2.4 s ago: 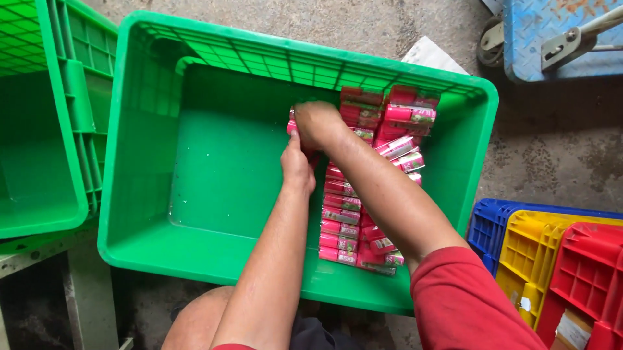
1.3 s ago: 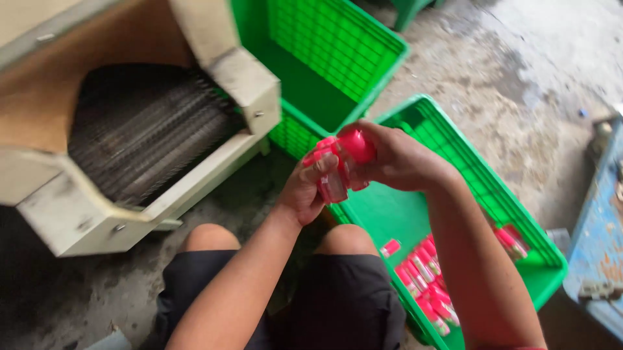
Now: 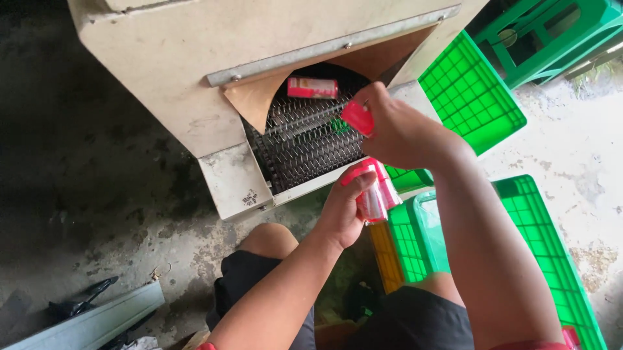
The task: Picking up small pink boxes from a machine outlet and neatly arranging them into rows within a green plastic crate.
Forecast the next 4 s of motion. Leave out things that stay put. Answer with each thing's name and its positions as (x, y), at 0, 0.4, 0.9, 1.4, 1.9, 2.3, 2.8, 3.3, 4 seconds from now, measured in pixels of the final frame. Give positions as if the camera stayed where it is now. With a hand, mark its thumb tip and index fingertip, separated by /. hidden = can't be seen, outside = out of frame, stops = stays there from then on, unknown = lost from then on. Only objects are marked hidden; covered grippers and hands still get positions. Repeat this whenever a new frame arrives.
small pink bottle: (358, 118) (335, 129) (323, 101) (323, 101) hidden hidden hidden hidden hidden
small pink bottle: hidden hidden (416, 191) (389, 139) (325, 109) (325, 109) hidden hidden hidden
small pink bottle: hidden hidden hidden hidden hidden (394, 192) (330, 129) (318, 90) hidden
small pink bottle: hidden hidden hidden hidden hidden hidden (377, 192) (385, 182) (324, 130)
left hand: (373, 171)/(371, 167) (382, 171)/(384, 169) (384, 180)/(379, 174) (381, 173)/(372, 179) (384, 177)/(376, 166) (384, 170)/(377, 171) (382, 187)/(365, 168) (396, 178)/(374, 165) (406, 201)/(398, 169)
right hand: (366, 144)/(360, 104) (344, 137)/(332, 114) (388, 213)/(389, 162) (379, 154)/(364, 104) (373, 149)/(372, 120) (383, 208)/(387, 170) (347, 141)/(337, 124) (396, 210)/(394, 171) (345, 138)/(338, 125)

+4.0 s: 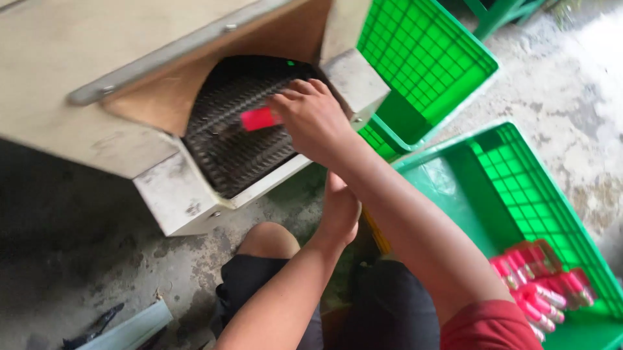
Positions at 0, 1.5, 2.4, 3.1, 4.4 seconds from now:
bunch of pink bottles: hidden (530, 325) (509, 325) (534, 336) (420, 214)
left hand: (358, 174)/(348, 144) (528, 342)/(505, 326) (504, 339)/(471, 327) (530, 324)/(527, 325) (419, 210)/(422, 201)
right hand: (287, 123)/(274, 111) (553, 311)/(557, 297) (512, 334)/(536, 302) (543, 335)/(535, 315) (442, 216)/(425, 180)

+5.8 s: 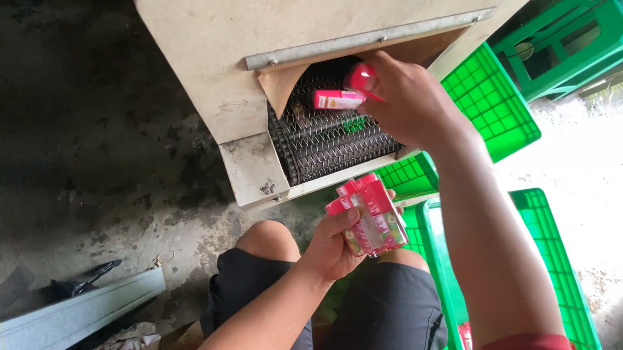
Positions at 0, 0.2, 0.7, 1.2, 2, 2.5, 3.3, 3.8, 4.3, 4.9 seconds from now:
bunch of pink bottles: (370, 215) (368, 213) (365, 210) (361, 211) (362, 202) (365, 210) (360, 207) (371, 209) (370, 202) hidden
small pink bottle: (364, 81) (374, 117) (344, 122) (336, 90) hidden hidden hidden hidden hidden hidden
small pink bottle: hidden hidden hidden (385, 195) (346, 111) (346, 111) hidden hidden hidden hidden
small pink bottle: hidden hidden hidden hidden hidden (393, 157) (338, 97) (338, 97) hidden hidden
small pink bottle: hidden hidden hidden hidden hidden hidden (381, 204) (385, 134) (358, 108) (344, 74)
small pink bottle: hidden hidden hidden hidden hidden hidden hidden hidden (379, 194) (391, 177)
left hand: (357, 210)/(375, 189) (356, 208)/(373, 184) (351, 199)/(370, 181) (368, 199)/(369, 179) (359, 192)/(363, 178) (370, 193)/(360, 182) (374, 192)/(370, 187) (386, 202)/(378, 182) (386, 196)/(359, 170) (387, 190)/(356, 169)
right hand: (360, 109)/(373, 76) (387, 141)/(384, 106) (350, 132)/(342, 108) (381, 222)/(369, 172) (367, 145)/(373, 129) (383, 176)/(385, 125) (366, 226)/(361, 174) (379, 156)/(374, 116) (365, 132)/(357, 91) (387, 190)/(385, 162)

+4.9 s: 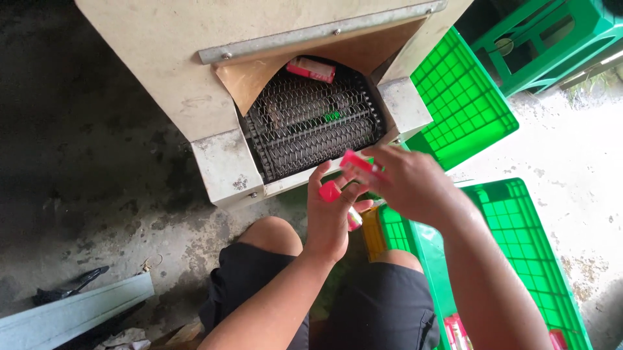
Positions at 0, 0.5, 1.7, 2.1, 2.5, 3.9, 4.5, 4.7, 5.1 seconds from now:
small pink bottle: (362, 168) (313, 112) hidden hidden hidden hidden hidden hidden hidden
small pink bottle: (341, 204) (352, 196) (342, 180) (335, 169) (315, 118) hidden hidden hidden hidden
left hand: (359, 181)/(331, 163) (359, 195)/(347, 174) (351, 180)/(320, 169) (345, 177)/(309, 165) (361, 186)/(335, 173) outside outside outside outside
right hand: (359, 180)/(356, 154) (331, 125)/(319, 110) (346, 197)/(345, 169) (343, 183)/(340, 163) (333, 125)/(325, 115) (487, 349)/(523, 343) (488, 345)/(514, 349) (495, 349)/outside outside

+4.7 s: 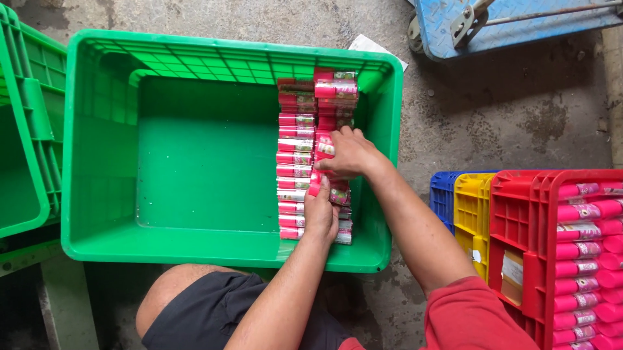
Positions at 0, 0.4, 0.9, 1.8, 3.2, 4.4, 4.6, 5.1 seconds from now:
bunch of pink bottles: (330, 170) (330, 177) (306, 175) outside outside outside outside outside
left hand: (325, 175)/(323, 171) (322, 172)/(325, 170) (301, 176)/(309, 178) outside outside outside outside outside
right hand: (315, 168)/(332, 140) (321, 194)/(326, 173) (297, 198)/(315, 160) outside outside outside outside outside

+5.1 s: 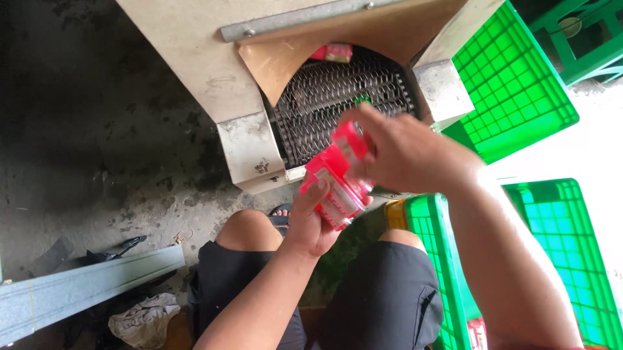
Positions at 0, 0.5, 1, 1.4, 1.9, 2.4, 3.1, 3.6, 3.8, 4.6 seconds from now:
small pink bottle: (351, 146) (335, 92) (343, 63) (343, 63) hidden hidden hidden hidden hidden hidden
small pink bottle: hidden hidden (356, 167) (336, 93) (332, 84) (332, 84) hidden hidden hidden hidden
small pink bottle: hidden hidden hidden hidden hidden (349, 117) (335, 75) (335, 75) hidden hidden
small pink bottle: hidden hidden hidden hidden hidden (336, 177) (329, 164) (330, 108) (323, 106) (317, 60)
small pink bottle: hidden hidden hidden hidden hidden hidden (324, 195) (335, 185) (339, 182) (330, 111)
left hand: (324, 181)/(343, 160) (323, 178)/(342, 157) (325, 174)/(333, 151) (326, 177)/(331, 154) (319, 171)/(336, 161) (337, 177)/(333, 161) (329, 167)/(325, 157) (337, 177)/(326, 166) (337, 177)/(315, 155) (342, 176)/(324, 164)
right hand: (356, 163)/(342, 127) (360, 93)/(339, 74) (347, 184)/(343, 125) (340, 110)/(333, 87) (353, 151)/(323, 127) (357, 136)/(341, 100) (332, 197)/(320, 138) (357, 113)/(349, 105) (350, 105)/(335, 98) (351, 120)/(348, 110)

